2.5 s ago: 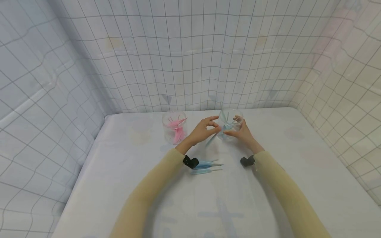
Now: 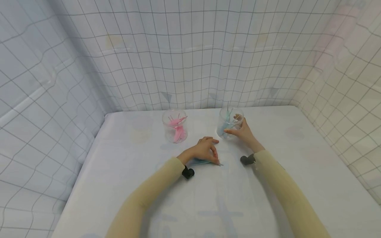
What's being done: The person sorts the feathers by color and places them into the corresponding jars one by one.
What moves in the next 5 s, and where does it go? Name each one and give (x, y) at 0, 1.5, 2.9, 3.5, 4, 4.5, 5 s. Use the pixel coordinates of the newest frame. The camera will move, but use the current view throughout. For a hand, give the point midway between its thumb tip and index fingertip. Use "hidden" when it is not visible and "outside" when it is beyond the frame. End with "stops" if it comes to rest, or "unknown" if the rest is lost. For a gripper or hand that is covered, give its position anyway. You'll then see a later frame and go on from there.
pale blue feather: (204, 163) (227, 110) hidden hidden hidden hidden hidden
light blue feather: (205, 161) (205, 161) (205, 161) hidden hidden hidden (215, 136)
left hand: (211, 161) (211, 96) (215, 145) (214, 163) (212, 164) (212, 161) (215, 135)

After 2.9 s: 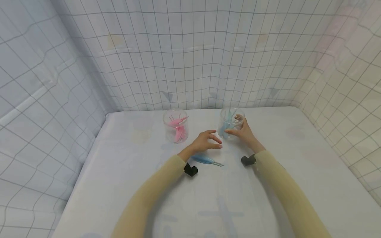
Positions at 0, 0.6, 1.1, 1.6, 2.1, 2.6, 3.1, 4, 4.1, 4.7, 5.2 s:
light blue feather: (206, 159) hidden hidden hidden (216, 136) (216, 115) (223, 107) hidden hidden hidden hidden
left hand: (215, 145) (214, 163) (212, 164) (213, 161) (215, 135) (211, 99) (208, 95) (205, 113) (206, 118) (209, 160) (209, 163)

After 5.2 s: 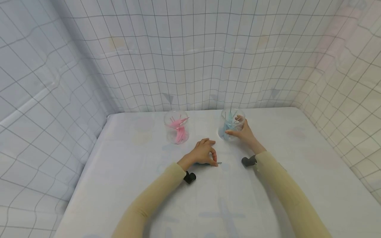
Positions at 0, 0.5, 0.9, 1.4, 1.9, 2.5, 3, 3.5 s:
darker blue feather: (204, 163) (207, 155) (209, 149) (216, 126) (223, 108) (226, 122) stops
left hand: (210, 164) (209, 161) (212, 149) (215, 116) (210, 101) (210, 110) (212, 137) (211, 161)

